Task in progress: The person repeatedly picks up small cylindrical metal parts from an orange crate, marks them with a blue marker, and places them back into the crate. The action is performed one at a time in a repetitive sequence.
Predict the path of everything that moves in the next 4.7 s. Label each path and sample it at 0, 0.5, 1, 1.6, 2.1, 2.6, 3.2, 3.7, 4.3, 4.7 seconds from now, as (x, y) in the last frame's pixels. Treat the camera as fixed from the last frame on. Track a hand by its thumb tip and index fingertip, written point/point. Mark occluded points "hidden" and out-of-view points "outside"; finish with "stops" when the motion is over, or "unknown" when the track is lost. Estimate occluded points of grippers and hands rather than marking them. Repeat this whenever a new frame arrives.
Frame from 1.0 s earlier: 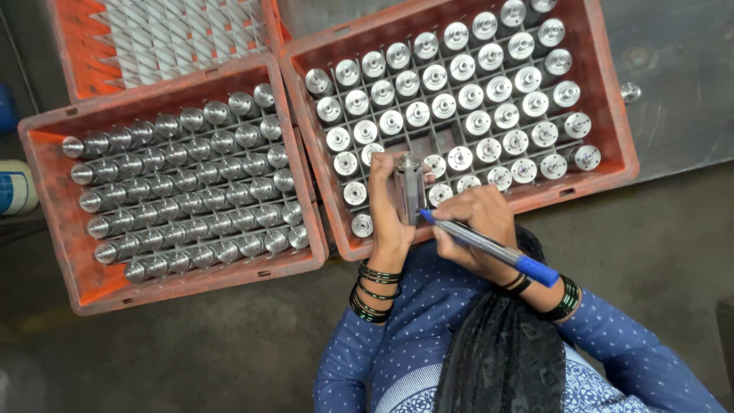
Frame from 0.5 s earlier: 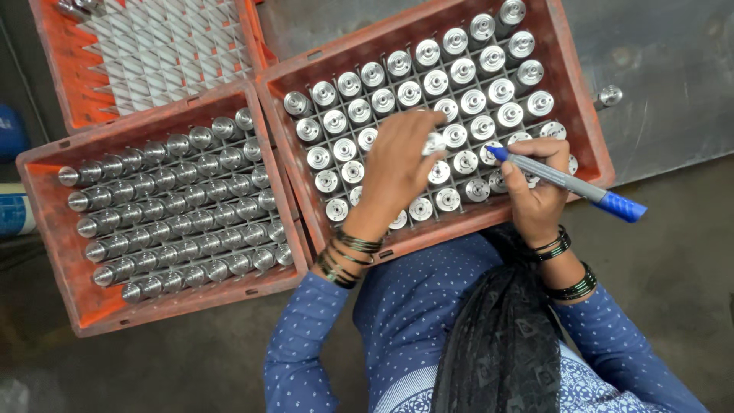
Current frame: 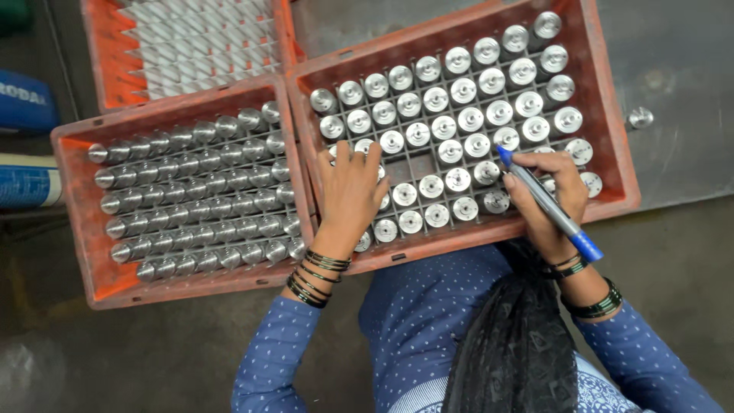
blue and grey marker: (549, 204) (562, 206) (476, 245) (495, 251) (561, 212) (566, 198) (576, 192) (500, 248) (487, 246) (488, 250)
cylindrical metal part: (377, 180) (381, 189) (406, 202) (410, 206) (427, 159) stops
cylindrical metal part: (346, 180) (346, 180) (346, 180) (346, 180) (346, 180) (347, 179) (347, 178) (407, 204) stops
left hand: (389, 180)/(378, 149) (355, 168)/(393, 170) (394, 178)/(405, 172) (387, 174)/(403, 178) (446, 172)/(427, 147) (369, 187)/(357, 152) (338, 202)/(301, 171) (393, 179)/(404, 174) (382, 175)/(404, 174) (384, 171)/(402, 169)
right hand: (507, 177)/(523, 158) (504, 183)/(514, 164) (427, 219)/(428, 209) (437, 226)/(439, 216) (495, 191)/(505, 177) (501, 184)/(510, 170) (507, 178)/(518, 165) (446, 228)/(451, 216) (436, 224)/(438, 213) (436, 228)/(440, 218)

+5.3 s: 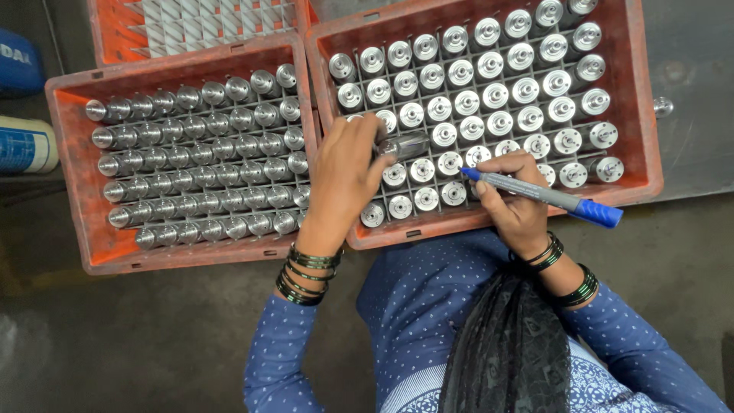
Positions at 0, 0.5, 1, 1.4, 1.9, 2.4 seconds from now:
blue and grey marker: (541, 196) (416, 152) (494, 144) (531, 197) (487, 222) (486, 238)
cylindrical metal part: (401, 147) (410, 143) (419, 139) stops
cylindrical metal part: (395, 174) (395, 174) (353, 166) (411, 187) (413, 184) (409, 188)
left hand: (390, 157)/(379, 125) (411, 180)/(378, 118) (338, 187)/(311, 138) (382, 155)/(407, 161) (391, 152)/(409, 152) (387, 151)/(407, 154)
right hand: (476, 181)/(488, 167) (403, 165)/(388, 120) (451, 150)/(469, 118) (469, 186)/(478, 164) (438, 201)/(442, 189) (434, 213)/(438, 200)

